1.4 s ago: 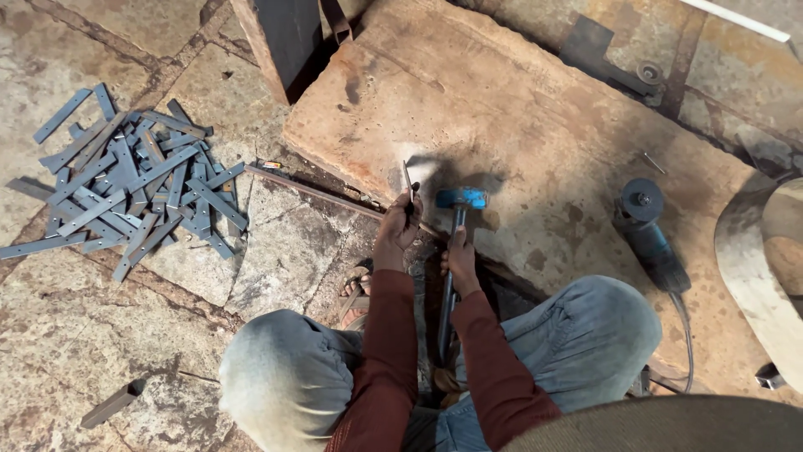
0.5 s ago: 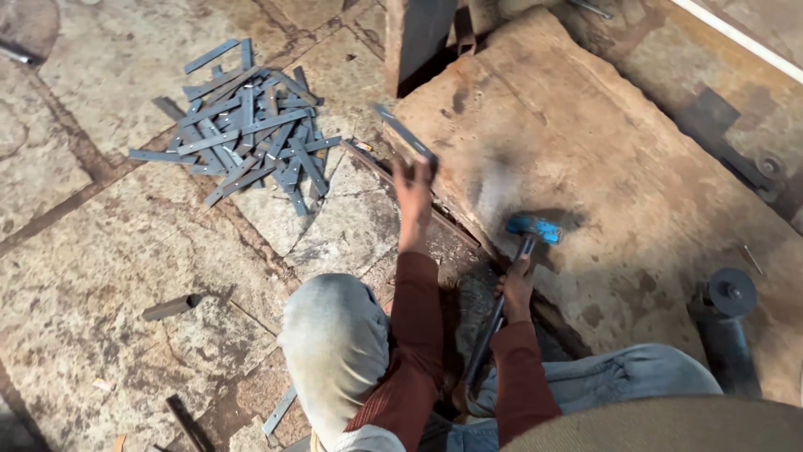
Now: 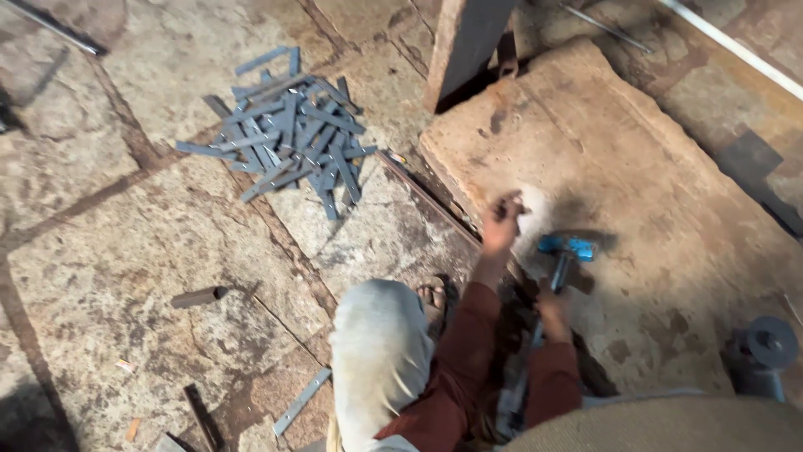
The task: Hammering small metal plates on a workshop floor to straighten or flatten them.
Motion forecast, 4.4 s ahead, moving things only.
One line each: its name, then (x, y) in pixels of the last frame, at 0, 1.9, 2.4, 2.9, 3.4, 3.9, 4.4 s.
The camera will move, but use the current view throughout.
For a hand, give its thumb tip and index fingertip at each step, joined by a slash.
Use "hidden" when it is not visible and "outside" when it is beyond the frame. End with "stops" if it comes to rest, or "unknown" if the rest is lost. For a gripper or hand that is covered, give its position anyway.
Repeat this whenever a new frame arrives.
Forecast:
blue-headed hammer: (558, 275) (553, 228) (550, 224) (547, 221) (550, 217) (603, 271) (603, 271)
small metal plate with holes: (301, 402) (301, 402) (301, 402) (289, 370) (353, 281) (508, 67) (632, 21)
left hand: (519, 201)/(520, 191) (615, 267)/(609, 260) (585, 260)/(581, 250) (296, 341)/(283, 329) (309, 307)/(305, 295) (470, 28)/(468, 39) outside
right hand: (544, 275)/(549, 287) (560, 245)/(572, 237) unknown

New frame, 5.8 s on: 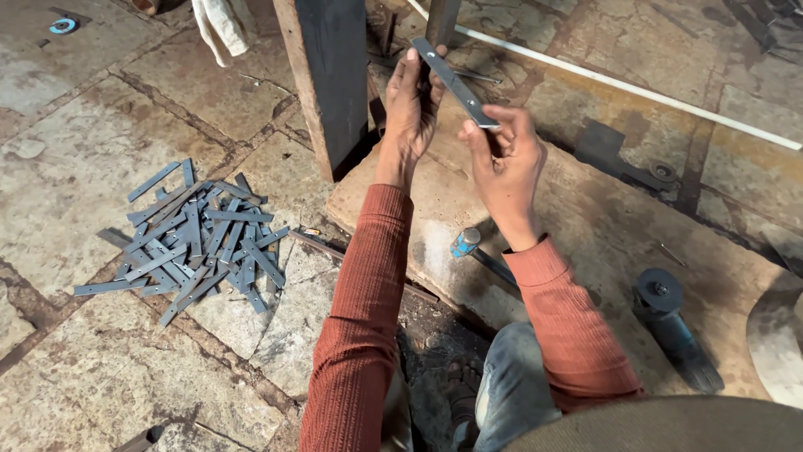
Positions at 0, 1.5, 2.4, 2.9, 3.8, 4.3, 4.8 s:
blue-headed hammer: (489, 262) (489, 262) (489, 262) (489, 262) (489, 262) (498, 239) (480, 227)
small metal plate with holes: (453, 83) (467, 121) (484, 148) (486, 142) (473, 186) (448, 269) (456, 267)
left hand: (410, 52)/(420, 50) (441, 91)/(440, 91) (461, 110)/(445, 118) (462, 107)/(460, 104) (467, 191)/(484, 184) (449, 287)/(450, 292) (456, 283)/(458, 294)
right hand: (469, 125)/(487, 114) (473, 151)/(493, 162) (489, 191)/(515, 202) (495, 176)/(514, 185) (510, 267)/(530, 244) (498, 277)/(507, 263) (489, 261)/(486, 280)

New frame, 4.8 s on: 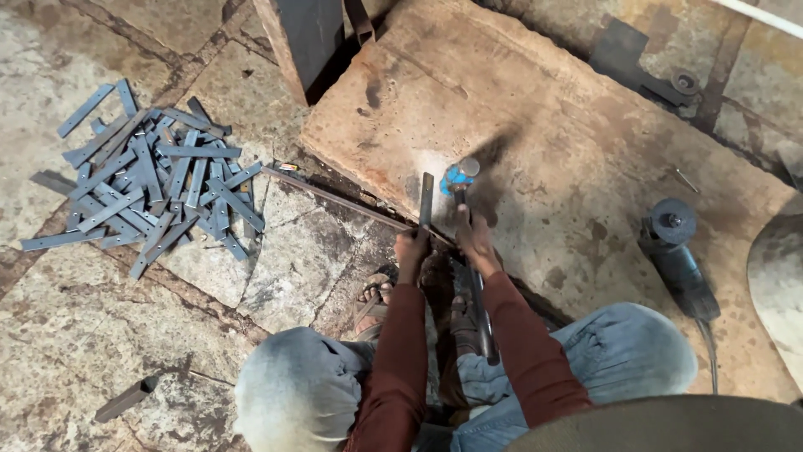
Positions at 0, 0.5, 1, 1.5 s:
blue-headed hammer: (463, 210) (458, 210) (466, 214) (463, 245)
small metal plate with holes: (425, 205) (428, 206) (423, 202) (421, 174)
left hand: (426, 224)/(429, 234) (428, 226)/(422, 234) (421, 223)/(415, 229) (418, 189)/(426, 195)
right hand: (462, 205)/(459, 224) (460, 199)/(457, 220) (462, 198)/(459, 222) (453, 220)/(457, 231)

